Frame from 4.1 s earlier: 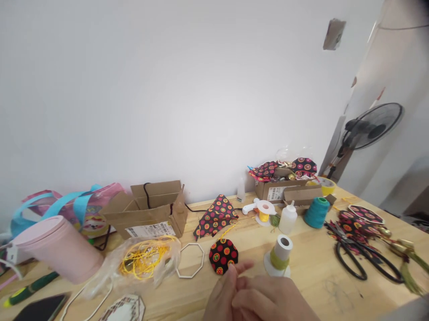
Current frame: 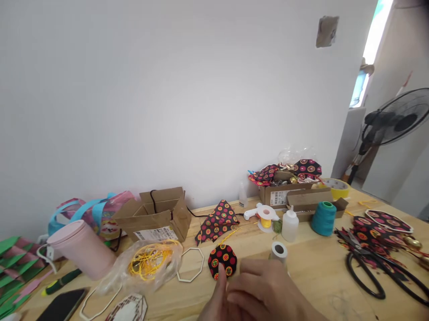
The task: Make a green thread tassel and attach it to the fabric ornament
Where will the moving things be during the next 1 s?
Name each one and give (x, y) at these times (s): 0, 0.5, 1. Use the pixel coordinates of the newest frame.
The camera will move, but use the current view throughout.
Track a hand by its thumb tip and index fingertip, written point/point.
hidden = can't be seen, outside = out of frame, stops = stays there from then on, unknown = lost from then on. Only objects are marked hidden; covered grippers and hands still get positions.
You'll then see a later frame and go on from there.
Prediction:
olive green thread bundle: hidden (204, 284) (225, 281)
left hand: (228, 261)/(253, 292) (192, 242)/(222, 245) (222, 243)/(252, 262)

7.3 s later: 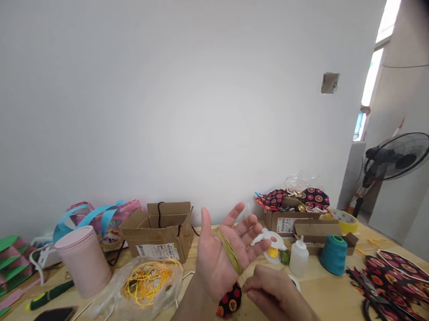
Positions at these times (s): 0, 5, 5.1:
olive green thread bundle: (229, 251) (208, 293) (215, 303)
left hand: (209, 210)/(242, 206) (191, 253)/(218, 240) (208, 257)/(235, 255)
right hand: (249, 293)/(244, 300) (207, 275)/(197, 267) (223, 308)/(213, 312)

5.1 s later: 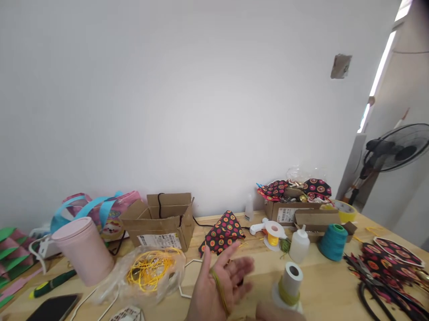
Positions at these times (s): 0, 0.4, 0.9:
olive green thread bundle: (221, 291) (249, 309) (252, 243)
left hand: (211, 246)/(238, 244) (239, 256)/outside (242, 203)/(280, 214)
right hand: (228, 295)/(218, 299) (250, 272)/(249, 284) unknown

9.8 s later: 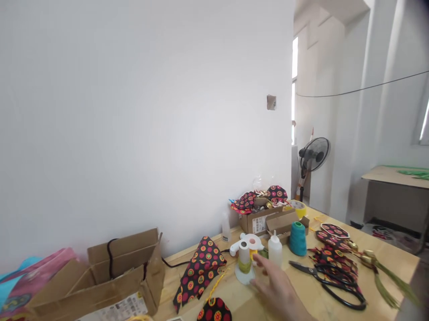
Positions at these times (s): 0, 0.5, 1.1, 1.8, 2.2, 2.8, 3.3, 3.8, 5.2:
olive green thread bundle: hidden hidden outside outside outside (231, 320) (232, 317) (230, 318) hidden
right hand: (255, 282)/(250, 260) (287, 272)/(278, 268) (269, 314)/(267, 320) (234, 308)/(235, 314) (232, 299)/(232, 307) outside (234, 320)/outside (239, 285)/(249, 305) (250, 282)/(263, 286)

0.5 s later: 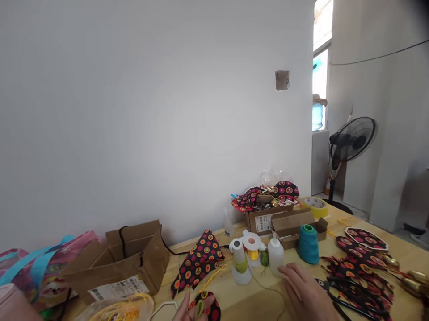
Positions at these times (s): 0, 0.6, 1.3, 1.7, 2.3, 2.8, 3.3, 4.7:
olive green thread bundle: hidden outside outside outside (215, 318) (215, 316) (211, 316) hidden
right hand: (284, 281)/(274, 275) (260, 319)/outside (219, 306)/(221, 313) (216, 299)/(217, 306) (216, 320)/(218, 320) (217, 319)/(219, 320) (222, 287)/(234, 308) (236, 286)/(253, 291)

